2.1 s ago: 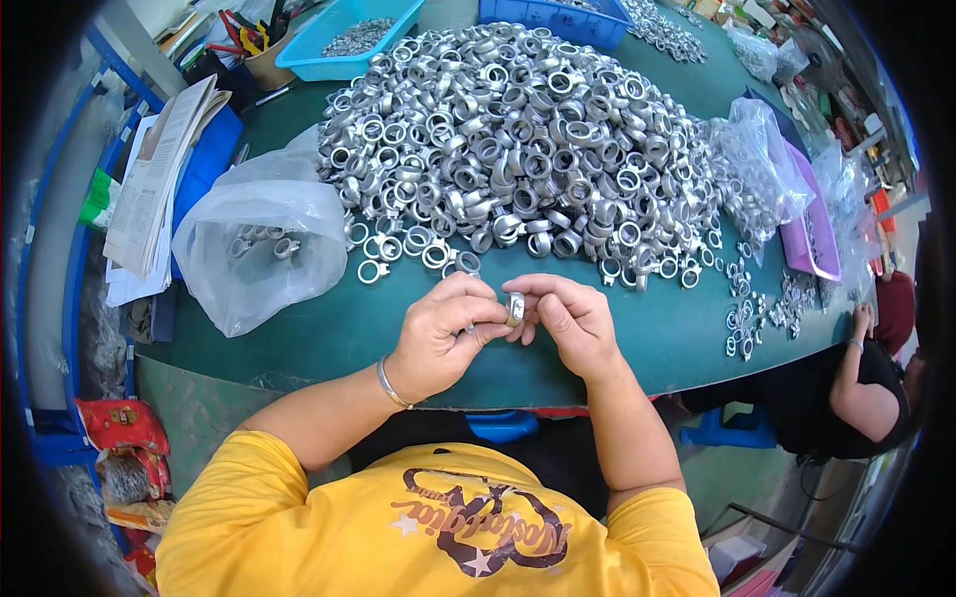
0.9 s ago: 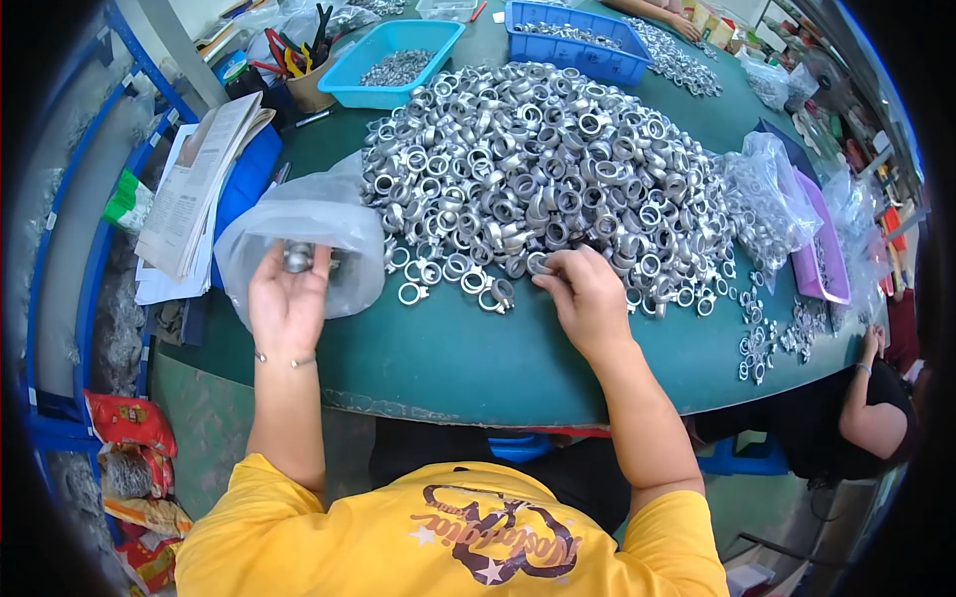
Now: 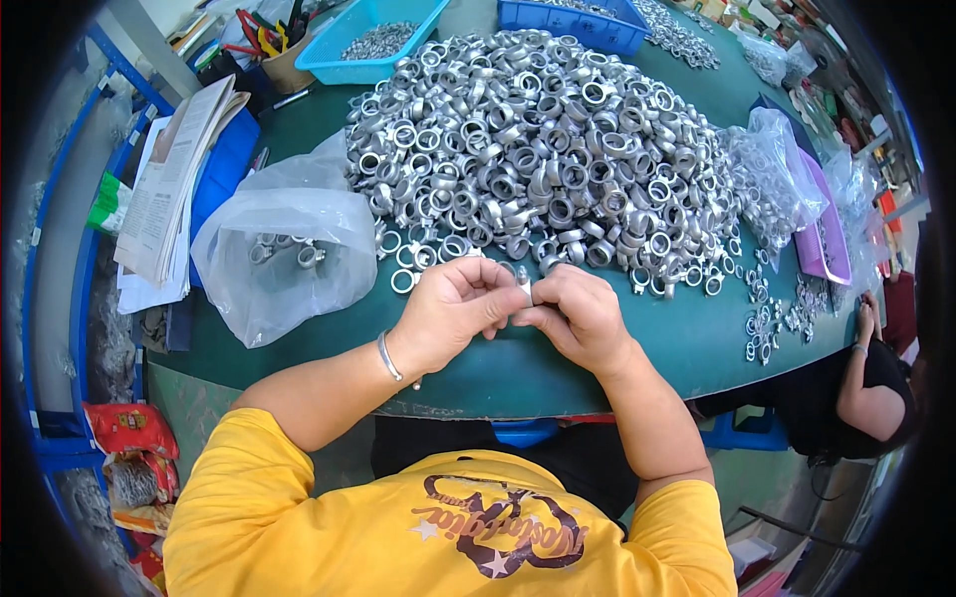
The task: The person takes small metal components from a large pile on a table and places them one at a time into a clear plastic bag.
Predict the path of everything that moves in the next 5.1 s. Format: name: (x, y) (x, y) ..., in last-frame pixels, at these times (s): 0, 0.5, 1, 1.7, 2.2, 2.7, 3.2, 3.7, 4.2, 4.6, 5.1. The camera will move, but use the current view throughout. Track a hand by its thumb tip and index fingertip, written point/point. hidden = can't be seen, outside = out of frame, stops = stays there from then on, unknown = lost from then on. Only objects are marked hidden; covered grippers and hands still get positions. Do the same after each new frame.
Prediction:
silver metal ring: (524, 288) (531, 297) (507, 297) (475, 296) (479, 297) hidden hidden hidden hidden hidden hidden
silver metal ring: hidden hidden (512, 214) (524, 274) (530, 283) (484, 292) (460, 274) (444, 275) (442, 280) (457, 286) hidden
silver metal ring: hidden hidden hidden hidden hidden (519, 217) (513, 255) (502, 263) (516, 263) (503, 267) (460, 270)
left hand: (513, 290)/(513, 291) (512, 309)/(514, 297) (493, 265)/(497, 272) (509, 298)/(510, 288) (511, 300)/(513, 287) (490, 264)/(503, 261) (490, 256)/(499, 264) (487, 267)/(486, 254) (490, 275)/(484, 261) (500, 284)/(493, 271) (476, 240)/(476, 239)
right hand: (518, 317)/(536, 303) (541, 306)/(539, 277) (527, 244)/(520, 220) (534, 274)/(536, 266) (536, 286)/(529, 259) (528, 238)/(518, 216) (519, 250)/(515, 232) (501, 279)/(514, 250) (521, 259)/(509, 245) (513, 265)/(501, 253) (522, 205)/(521, 189)

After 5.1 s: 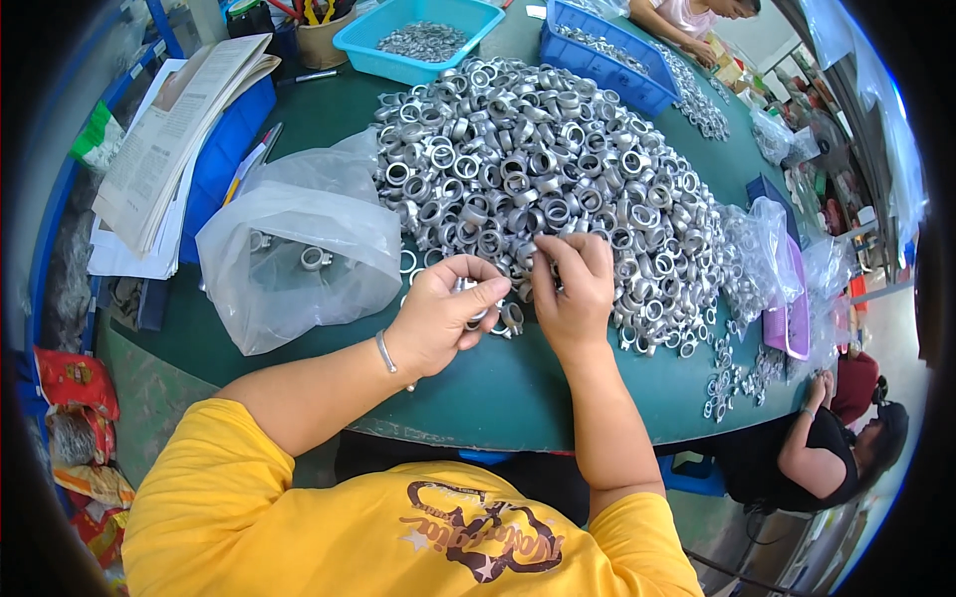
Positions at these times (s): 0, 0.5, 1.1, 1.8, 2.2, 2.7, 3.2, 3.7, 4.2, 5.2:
silver metal ring: (536, 252) (517, 285) (517, 291) (488, 312) (301, 285) hidden hidden hidden hidden hidden
silver metal ring: hidden hidden hidden hidden (527, 263) (546, 302) (536, 368) (501, 378) (482, 371) (490, 384)
silver metal ring: hidden hidden hidden hidden hidden hidden (559, 313) (559, 313) (521, 329) (534, 383)
left hand: (498, 281)/(495, 278) (507, 311)/(510, 298) (507, 307)/(508, 293) (483, 281)/(507, 285) (293, 252)/(312, 262) (299, 188)/(315, 169) (524, 389)/(522, 360) (492, 366)/(506, 351) (485, 375)/(492, 340) (518, 394)/(517, 389)
right hand: (543, 253)/(547, 238) (520, 305)/(520, 271) (512, 309)/(525, 271) (562, 270)/(562, 254) (526, 276)/(532, 274) (540, 326)/(554, 314) (535, 380)/(566, 370) (533, 408)/(535, 401) (513, 339)/(524, 332) (538, 397)/(549, 383)

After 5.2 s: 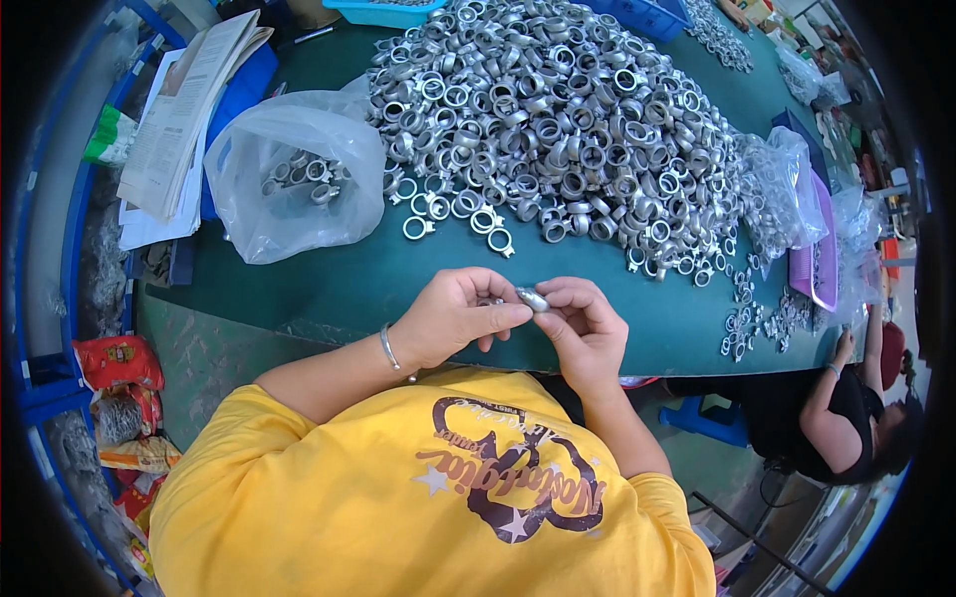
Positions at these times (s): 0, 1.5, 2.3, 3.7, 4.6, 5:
silver metal ring: (490, 301) (455, 310) (458, 317) hidden hidden hidden
silver metal ring: (532, 300) (470, 308) (474, 315) (461, 320) hidden hidden
silver metal ring: (500, 240) (508, 299) (517, 310) (509, 311) (365, 235) hidden
silver metal ring: (482, 221) (482, 221) (482, 221) (482, 221) (482, 221) (492, 260)
left hand: (517, 311)/(517, 307) (499, 317)/(498, 308) (506, 327)/(500, 311) (501, 328)/(499, 319) (347, 211)/(367, 204) (336, 181)/(328, 159)
right hand: (539, 316)/(549, 302) (518, 305)/(522, 289) (516, 323)/(537, 301) (536, 293)/(522, 288) (503, 258)/(501, 242) (501, 274)/(508, 268)

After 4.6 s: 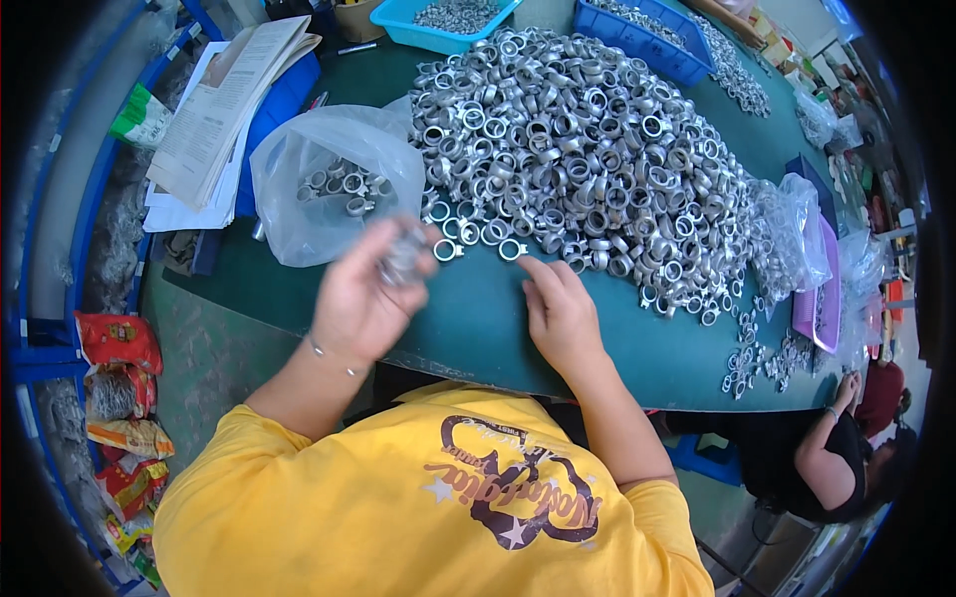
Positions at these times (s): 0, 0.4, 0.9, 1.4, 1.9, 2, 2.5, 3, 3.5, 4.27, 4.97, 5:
silver metal ring: (509, 249) (515, 286) (526, 315) (498, 314) (467, 304) (461, 303) (479, 318) (486, 321) (485, 325) (488, 333) (489, 321) (489, 321)
silver metal ring: hidden hidden hidden hidden (506, 266) (502, 290) (522, 315) (529, 321) (529, 323) (504, 322) stops
silver metal ring: hidden hidden hidden hidden hidden hidden hidden hidden hidden (556, 288) (543, 320) (543, 320)
left hand: (387, 226)/(406, 222) (377, 196)/(370, 174) (515, 332)/(515, 318) (483, 296)/(504, 291) (484, 300)/(481, 301) (486, 301)/(486, 302) (512, 326)/(511, 324) (518, 335)/(516, 323) (516, 333)/(518, 320) (500, 303)/(511, 301) (526, 332)/(525, 318) (526, 332)/(525, 317)
right hand: (525, 285)/(524, 271) (521, 301)/(529, 296) (532, 332)/(549, 325) (517, 344)/(520, 342) (503, 281)/(515, 279) (509, 302)/(515, 296) (526, 331)/(537, 322) (531, 333)/(546, 329) (533, 336)/(542, 333) (555, 304)/(561, 300) (543, 334)/(562, 333) (543, 335)/(562, 334)

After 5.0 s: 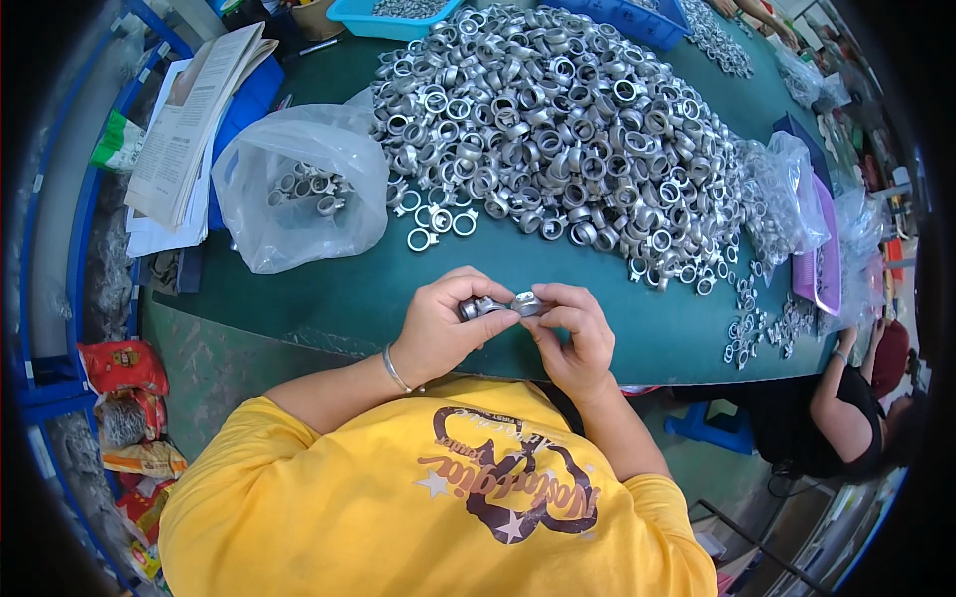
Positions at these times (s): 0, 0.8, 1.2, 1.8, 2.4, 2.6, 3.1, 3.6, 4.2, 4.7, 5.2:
clear plastic bag: (300, 187) (300, 187) (300, 187) (300, 187) (276, 162) (279, 160) (286, 166) (312, 182) stops
silver metal ring: (526, 303) (526, 307) (525, 310) (360, 220) (270, 179) (260, 153) hidden hidden hidden hidden hidden
silver metal ring: hidden hidden hidden (553, 237) (555, 272) (558, 285) (569, 289) (543, 304) (508, 297) (473, 277) (490, 306)
silver metal ring: hidden hidden hidden hidden hidden hidden hidden hidden hidden (518, 263) (529, 298)
left hand: (509, 317)/(507, 302) (507, 311)/(512, 295) (509, 312)/(512, 295) (339, 206)/(369, 184) (266, 155)/(265, 151) (279, 152)/(276, 140) (315, 139)/(309, 131) (528, 297)/(527, 274) (500, 269)/(520, 273) (501, 280)/(502, 275) (522, 317)/(523, 305)
right hand: (527, 318)/(546, 316) (530, 319)/(541, 319) (534, 322)/(539, 320) (539, 251)/(555, 241) (549, 295)/(560, 276) (555, 304)/(580, 275) (563, 304)/(589, 273) (551, 306)/(564, 291) (523, 306)/(534, 289) (517, 283)/(522, 273) (552, 290)/(529, 278)

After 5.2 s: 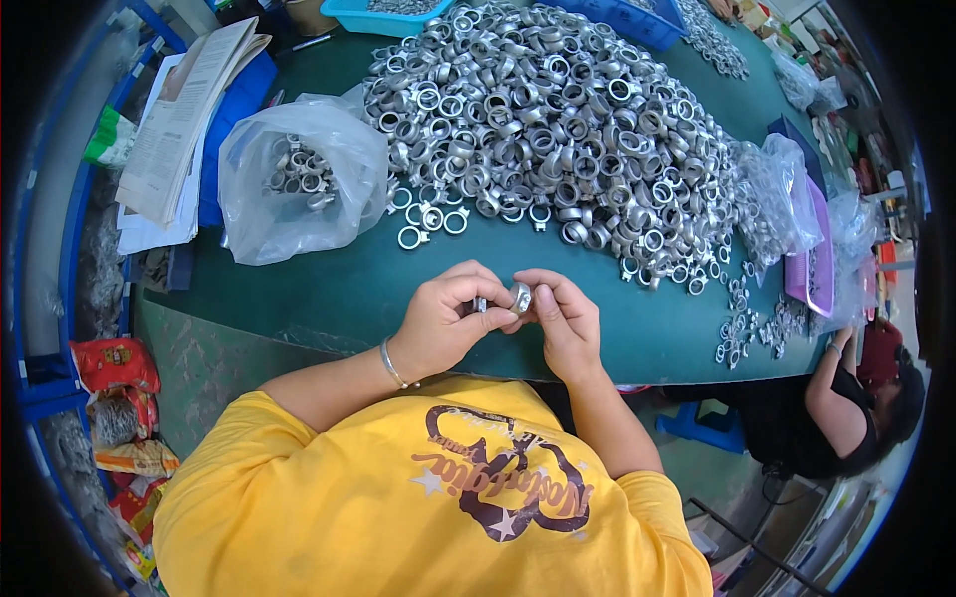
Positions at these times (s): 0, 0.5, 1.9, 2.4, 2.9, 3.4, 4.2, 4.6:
silver metal ring: (480, 304) (485, 306) (503, 306) (500, 320) (497, 314) (492, 300) stops
silver metal ring: (520, 297) (525, 303) (546, 304) (541, 318) (540, 311) (541, 306) (528, 319) (534, 315)
left hand: (512, 316)/(513, 304) (511, 316)/(513, 305) (533, 315)/(536, 313) (533, 336)/(535, 324) (528, 325)/(531, 321) (521, 297)/(529, 300) (526, 296)/(521, 317) (523, 300)/(520, 311)
right hand: (543, 289)/(519, 277) (537, 298)/(526, 284) (543, 318)/(558, 308) (575, 300)/(549, 297) (575, 301)/(544, 303) (568, 302)/(553, 299) (546, 315)/(526, 314) (544, 317)/(531, 308)

